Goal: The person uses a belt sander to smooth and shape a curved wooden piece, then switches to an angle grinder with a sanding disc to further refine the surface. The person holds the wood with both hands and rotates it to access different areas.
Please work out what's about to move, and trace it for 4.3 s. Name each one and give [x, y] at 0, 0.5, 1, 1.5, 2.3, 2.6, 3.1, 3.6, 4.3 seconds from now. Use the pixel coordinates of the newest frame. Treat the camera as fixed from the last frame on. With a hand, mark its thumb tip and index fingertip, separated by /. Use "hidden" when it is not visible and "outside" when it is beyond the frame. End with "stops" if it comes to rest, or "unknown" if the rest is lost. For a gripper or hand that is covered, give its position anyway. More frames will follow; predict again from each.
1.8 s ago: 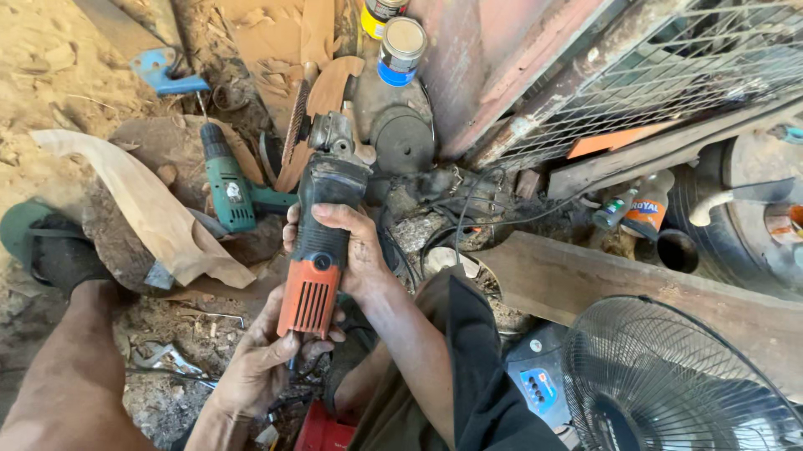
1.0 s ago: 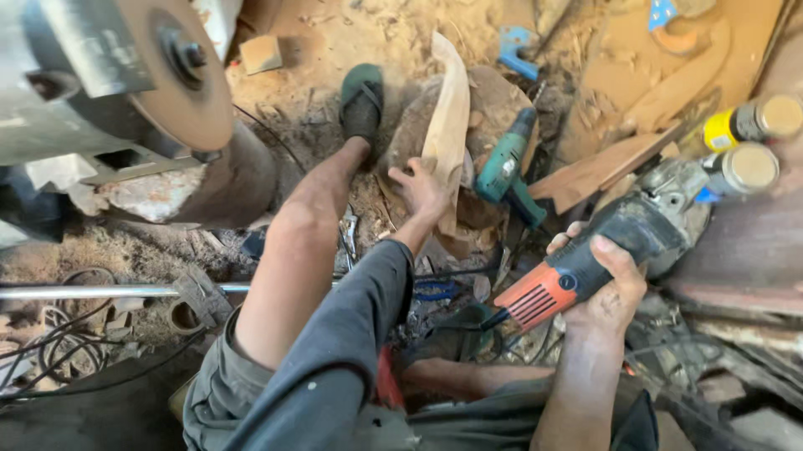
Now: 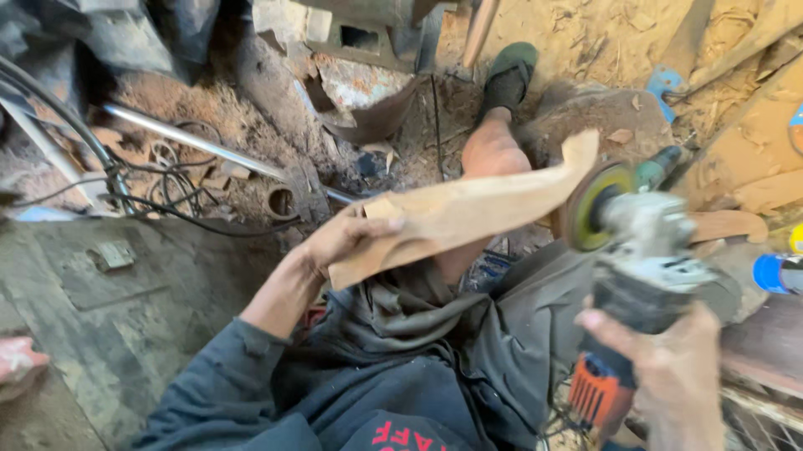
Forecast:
orange and black angle grinder: [634, 294] [554, 288] [543, 288] [519, 296] [544, 285] [507, 295] [609, 283] [514, 303] [671, 317]
curved pale carved wooden piece: [464, 210] [469, 210] [465, 208] [462, 193] [466, 206] [471, 198] [475, 221] [456, 212] [423, 199]
left hand: [400, 222]/[419, 203] [409, 222]/[425, 208] [409, 222]/[424, 206] [407, 221]/[423, 206] [410, 226]/[425, 209] [412, 232]/[426, 213] [407, 241]/[422, 220] [396, 241]/[411, 221] [302, 159]/[365, 172]
right hand: [591, 320]/[619, 277] [522, 309]/[549, 273] [513, 311]/[544, 274] [494, 319]/[529, 281] [511, 304]/[548, 269] [485, 317]/[522, 282] [566, 302]/[601, 269] [496, 323]/[530, 290] [626, 326]/[658, 294]

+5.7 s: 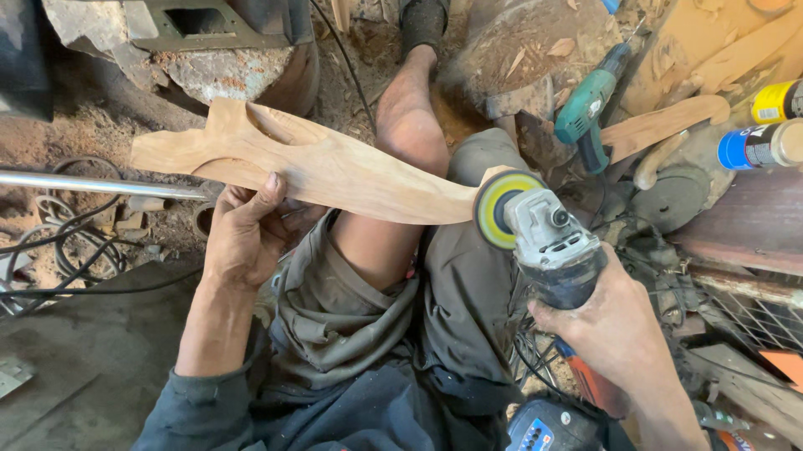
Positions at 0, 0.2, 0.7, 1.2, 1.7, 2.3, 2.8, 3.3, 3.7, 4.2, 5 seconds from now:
orange and black angle grinder: [565, 278] [592, 258] [673, 304] [662, 324] [555, 290] [482, 261] [467, 254] [456, 255] [445, 264] [442, 265] [451, 263]
curved pale carved wooden piece: [326, 169] [324, 170] [477, 186] [482, 202] [469, 200] [483, 169] [470, 165] [460, 165] stops
left hand: [274, 180]/[285, 167] [270, 184]/[285, 168] [433, 121]/[429, 64] [422, 179]/[418, 145] [393, 324]/[368, 259] [327, 201]/[352, 190] [322, 199]/[349, 188] [319, 199]/[345, 188] [315, 198]/[344, 188] [313, 199]/[340, 190] [310, 200]/[338, 191]
right hand: [537, 307]/[568, 259] [555, 289]/[592, 240] [637, 314]/[654, 287] [613, 342]/[633, 312] [512, 318]/[537, 275] [453, 288]/[493, 235] [437, 282]/[481, 232] [424, 288]/[465, 232] [416, 298]/[452, 240] [412, 301]/[448, 241] [423, 298]/[458, 239]

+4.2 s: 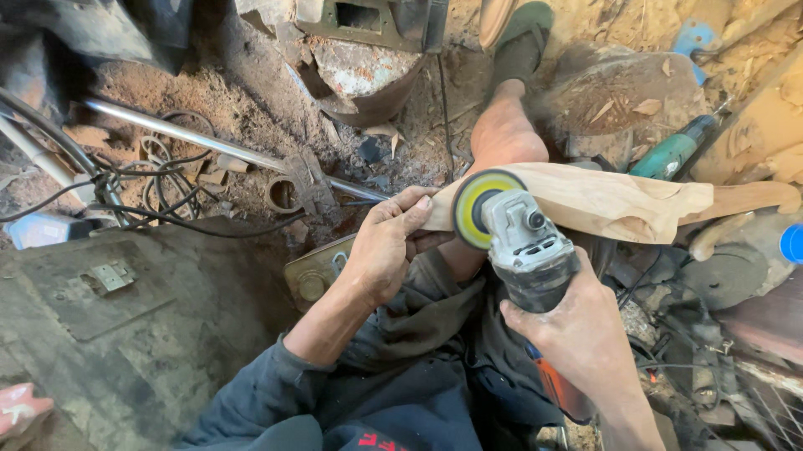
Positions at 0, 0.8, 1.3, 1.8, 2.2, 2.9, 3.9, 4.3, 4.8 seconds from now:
orange and black angle grinder: [537, 281] [545, 281] [545, 281] [545, 278] [545, 277] [524, 290] [531, 289] [658, 302] [578, 330]
left hand: [427, 199]/[449, 196] [425, 199]/[448, 197] [426, 200]/[449, 197] [426, 201]/[449, 198] [423, 199]/[445, 196] [421, 198]/[446, 194] [420, 204]/[443, 199] [412, 221]/[429, 205] [457, 232]/[466, 219]
right hand: [504, 308]/[544, 261] [514, 308]/[552, 261] [513, 304]/[556, 260] [514, 302]/[557, 253] [511, 302]/[552, 254] [498, 317]/[531, 266] [507, 311]/[545, 262] [605, 319]/[647, 281] [541, 347]/[586, 314]

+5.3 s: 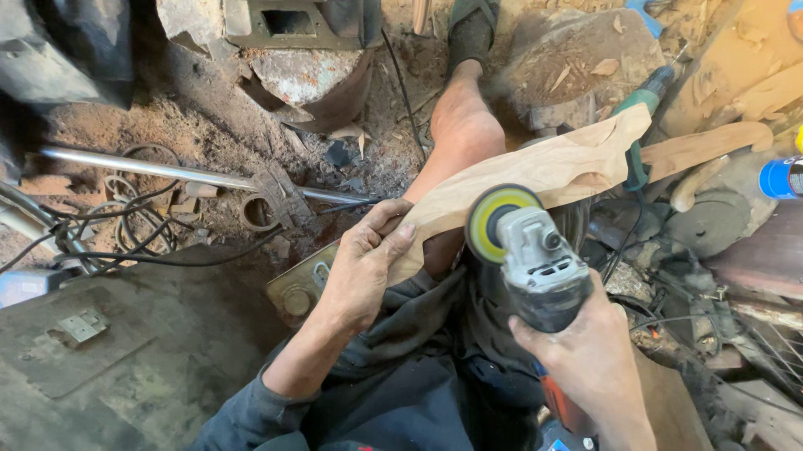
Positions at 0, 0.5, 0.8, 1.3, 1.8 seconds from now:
orange and black angle grinder: [550, 298] [517, 306] [587, 295] [664, 309] [681, 300]
curved pale carved wooden piece: [517, 173] [520, 181] [500, 190] [518, 185] [499, 194]
left hand: [410, 227]/[420, 211] [409, 230]/[417, 214] [384, 233]/[393, 217] [430, 219]/[417, 166] [538, 166]/[527, 144]
right hand: [514, 318]/[557, 279] [494, 328]/[529, 286] [549, 315]/[591, 274] [614, 322]/[644, 294] [630, 313]/[661, 285]

